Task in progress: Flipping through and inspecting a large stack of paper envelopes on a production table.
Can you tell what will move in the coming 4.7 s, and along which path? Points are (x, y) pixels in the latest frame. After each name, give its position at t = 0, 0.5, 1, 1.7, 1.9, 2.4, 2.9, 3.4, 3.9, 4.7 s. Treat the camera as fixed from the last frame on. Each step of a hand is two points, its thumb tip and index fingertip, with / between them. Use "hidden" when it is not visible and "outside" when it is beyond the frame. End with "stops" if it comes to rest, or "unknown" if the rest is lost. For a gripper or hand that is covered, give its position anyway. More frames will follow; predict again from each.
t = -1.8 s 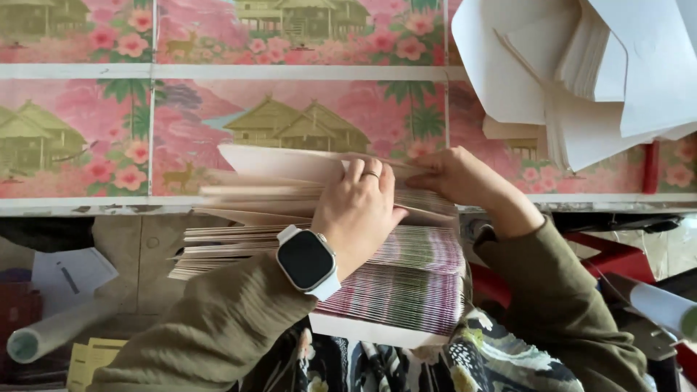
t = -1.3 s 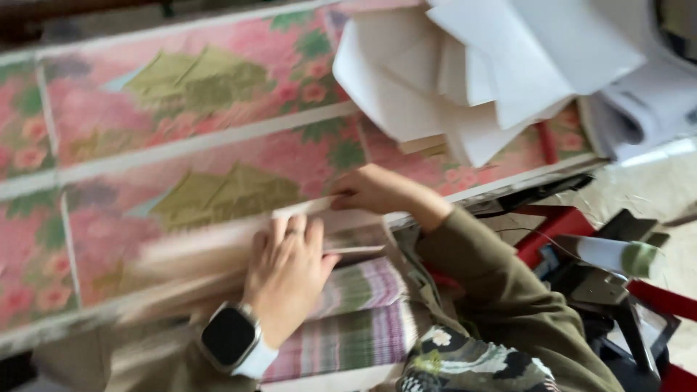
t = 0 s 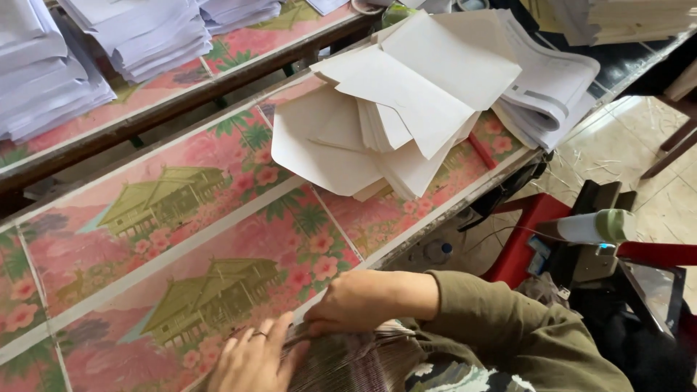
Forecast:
stack of cream envelopes with purple and green print: (327, 359) (317, 364) outside (265, 382) (263, 384) (264, 379) (262, 363) (262, 367) (197, 309) (194, 341)
left hand: (302, 344)/(281, 307) (300, 331)/(283, 295) outside/(267, 322) outside/(285, 353) outside/(288, 377) (304, 381)/(288, 306) (312, 347)/(275, 291) (285, 323)/(274, 317) (239, 294)/(178, 243) (247, 310)/(205, 289)
right hand: (311, 336)/(304, 317) (298, 326)/(279, 278) (287, 298)/(287, 289) (289, 338)/(278, 291) (290, 333)/(272, 291) (324, 345)/(294, 330) (297, 374)/(277, 308) (295, 357)/(292, 297) unknown

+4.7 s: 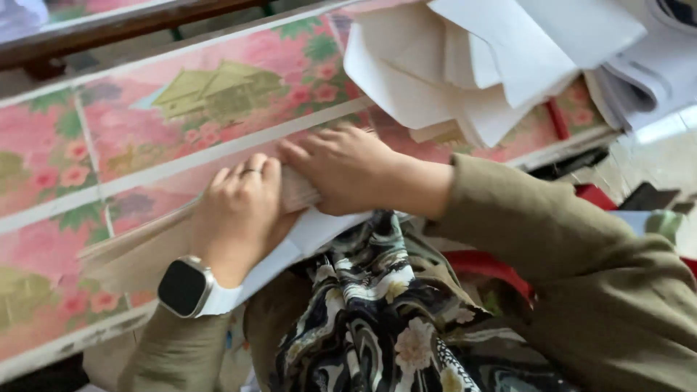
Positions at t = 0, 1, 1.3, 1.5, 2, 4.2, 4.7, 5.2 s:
stack of cream envelopes with purple and green print: (256, 218) (291, 186) (296, 180) (295, 174) (288, 136) hidden (673, 28) (674, 19)
left hand: (308, 204)/(275, 171) (263, 201)/(228, 175) (264, 189)/(222, 159) (256, 202)/(215, 188) (239, 200)/(200, 183) (310, 190)/(308, 187) unknown
right hand: (321, 204)/(287, 146) (337, 176)/(351, 170) (344, 182)/(353, 173) (336, 182)/(348, 167) (343, 167)/(355, 138) unknown

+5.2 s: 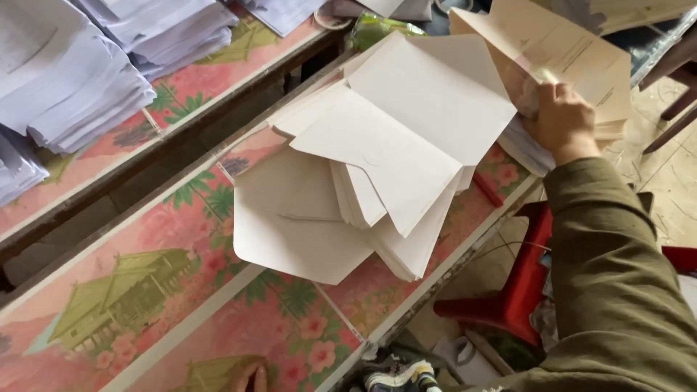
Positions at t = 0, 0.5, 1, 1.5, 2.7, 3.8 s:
stack of cream envelopes with purple and green print: (550, 71) (562, 74) (560, 84) (581, 122) stops
stack of white unfolded envelopes: (397, 131) (397, 131) (397, 131) (397, 131) (397, 116) (391, 117)
left hand: (259, 367)/(264, 363) (257, 361)/(262, 360) (258, 363)/(263, 361) (246, 364)/(256, 360) (369, 159)/(336, 138) (376, 162)/(335, 157)
right hand: (518, 117)/(546, 85) (558, 73)/(566, 73) (569, 65)/(579, 55) (472, 215)/(461, 211) (408, 201)/(400, 191) (437, 186)/(403, 190)

